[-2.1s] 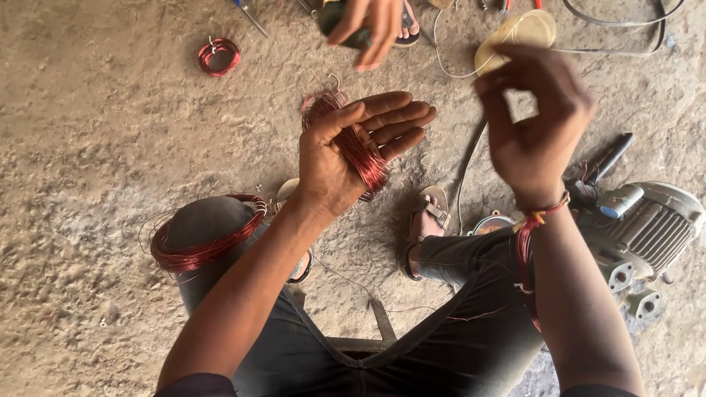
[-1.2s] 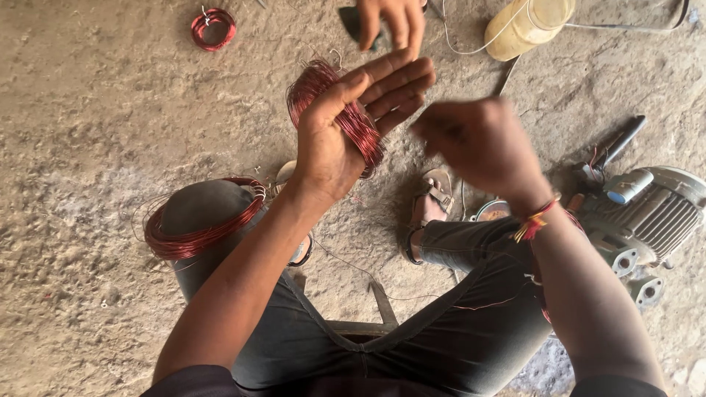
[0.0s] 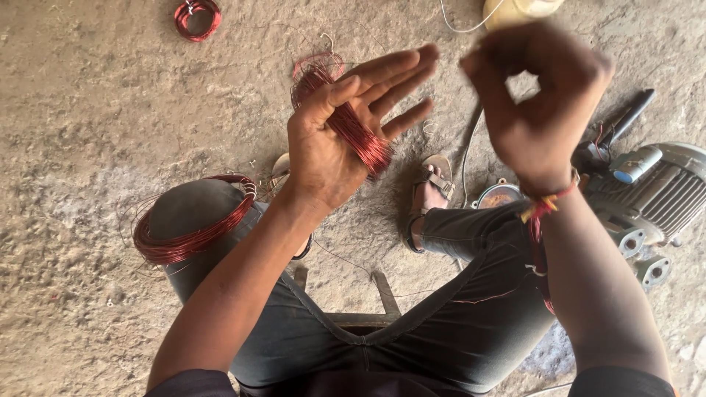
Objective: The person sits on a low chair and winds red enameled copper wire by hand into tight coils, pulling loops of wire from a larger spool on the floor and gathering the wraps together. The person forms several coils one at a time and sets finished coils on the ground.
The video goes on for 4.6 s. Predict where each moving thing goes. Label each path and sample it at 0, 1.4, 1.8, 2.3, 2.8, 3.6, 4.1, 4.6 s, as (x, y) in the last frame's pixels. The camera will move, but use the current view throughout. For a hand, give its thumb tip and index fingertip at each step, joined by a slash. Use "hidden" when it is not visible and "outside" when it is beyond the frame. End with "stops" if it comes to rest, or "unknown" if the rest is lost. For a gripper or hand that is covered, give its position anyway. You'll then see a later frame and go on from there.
red copper wire coil: (346, 124) (321, 102) (327, 84) (351, 73) (349, 82) (351, 78) (356, 80) (348, 76)
left hand: (352, 82)/(409, 70) (301, 48)/(356, 47) (274, 11)/(291, 58) (285, 5)/(294, 43) (307, 19)/(323, 48) (380, 33)/(422, 21) outside/(381, 1) outside/(377, 11)
right hand: (464, 45)/(467, 46) (393, 152)/(388, 139) (388, 128)/(388, 116) (397, 116)/(389, 105) (412, 98)/(409, 77) (387, 162)/(400, 116) (409, 119)/(395, 99) (396, 128)/(418, 126)

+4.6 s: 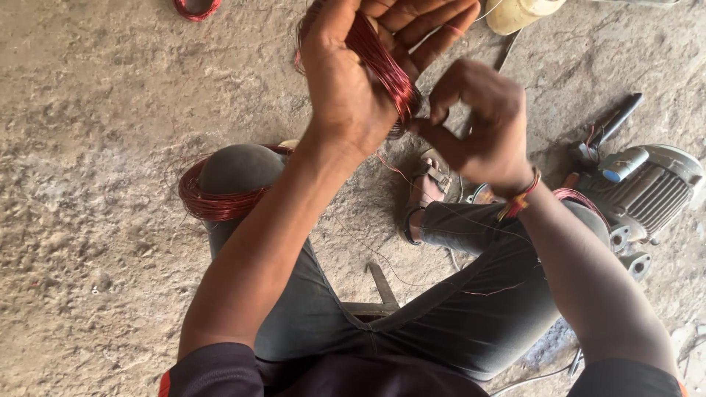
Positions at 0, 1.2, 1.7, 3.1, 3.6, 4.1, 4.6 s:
red copper wire coil: (375, 64) (361, 92) (354, 97) (381, 87) (405, 132) (327, 76) (343, 60)
left hand: outside (354, 18)/(424, 46) (351, 51)/(412, 96) (383, 96)/(424, 187) (439, 142)/(469, 241) outside/(315, 17) outside/(368, 13)
right hand: (414, 119)/(438, 118) (453, 130)/(438, 123) (462, 137)/(452, 131) (445, 117)/(432, 93) (414, 141)/(394, 109) (389, 175)/(375, 157) (388, 148)/(396, 116)

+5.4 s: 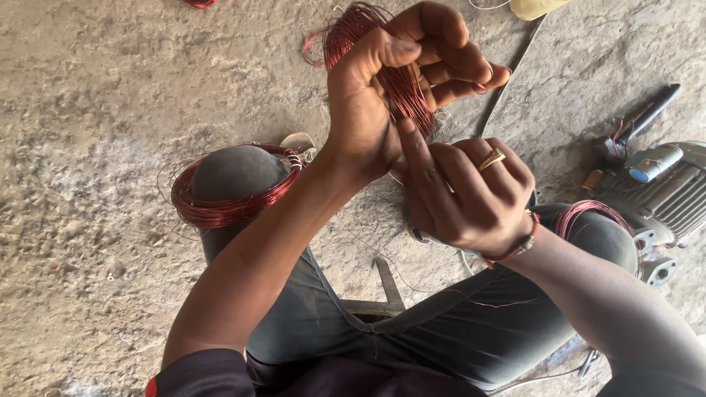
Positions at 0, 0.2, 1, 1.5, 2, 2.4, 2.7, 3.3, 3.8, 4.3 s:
red copper wire coil: (384, 68) (384, 77) (405, 83) (431, 87) (413, 56) (441, 45) (456, 30) (441, 43) (425, 52) (466, 24)
left hand: (404, 51)/(448, 57) (410, 55)/(450, 80) (450, 83)/(509, 73) (458, 84)/(471, 92) (478, 82)/(504, 56) (491, 109)/(511, 88) (500, 94)/(528, 64) (493, 74)/(513, 55) (502, 76)/(524, 73) (511, 74)/(525, 62)
right hand: (410, 160)/(411, 129) (441, 150)/(449, 117) (446, 158)/(432, 113) (460, 126)/(445, 76) (447, 117)/(440, 87) (469, 109)/(471, 79) (483, 90)/(487, 69) (494, 92)/(493, 72) (476, 99)/(471, 67) (492, 87)/(499, 54)

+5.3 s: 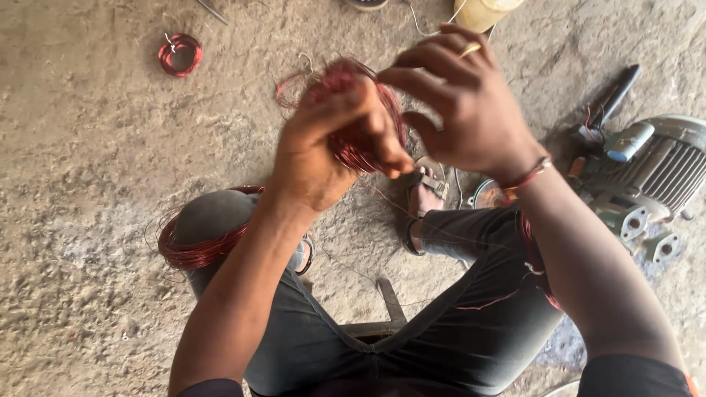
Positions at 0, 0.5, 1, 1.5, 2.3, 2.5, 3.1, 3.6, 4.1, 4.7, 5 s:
red copper wire coil: (355, 116) (276, 119) (315, 128) (288, 128) (252, 148) (270, 147) (225, 128) (246, 116) (282, 122) (307, 128) (305, 122)
left hand: (353, 98)/(366, 122) (206, 37)/(243, 98) (322, 71)/(360, 65) (304, 115)/(309, 139) (221, 112)/(223, 176) (258, 135)/(263, 192) (250, 132)/(247, 181) (272, 107)/(288, 175) (285, 78)/(316, 80) (332, 93)/(357, 132) (320, 80)/(361, 109)
right hand: (403, 106)/(388, 84) (400, 127)/(419, 119) (392, 142)/(419, 144) (554, 17)/(544, 15) (393, 130)/(389, 32) (349, 149)/(326, 105) (498, 113)/(459, 122) (407, 137)/(403, 115) (447, 155)/(428, 163) (399, 174)/(394, 137) (390, 175)/(400, 166)

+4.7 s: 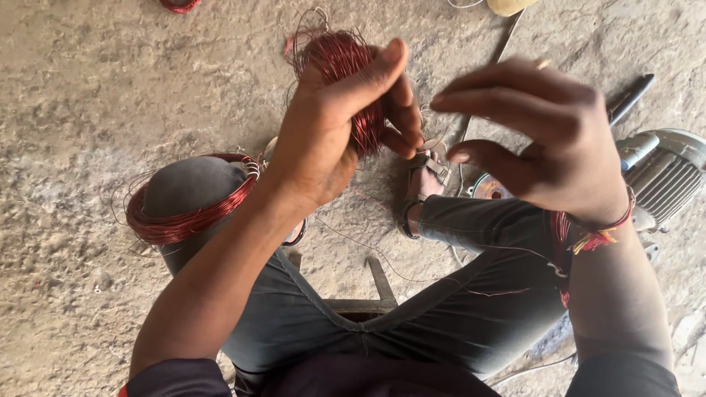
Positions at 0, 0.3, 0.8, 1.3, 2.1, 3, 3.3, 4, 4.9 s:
red copper wire coil: (346, 88) (348, 80) (328, 69) (325, 84) (304, 77) (338, 92) (347, 97) (274, 20) (404, 137)
left hand: (386, 49)/(402, 101) (379, 29)/(412, 75) (382, 51)/(391, 87) (339, 25)/(349, 80) (279, 14)/(306, 43) (380, 60)/(394, 53) (376, 60)/(391, 73) outside (391, 60)/(401, 92)
right hand: (439, 156)/(442, 113) (423, 155)/(436, 148) (513, 74)/(521, 69) (582, 60)/(571, 61) (454, 97)/(454, 95) (610, 35)/outside (568, 49)/outside (437, 72)/(462, 54) (499, 50)/(483, 39)

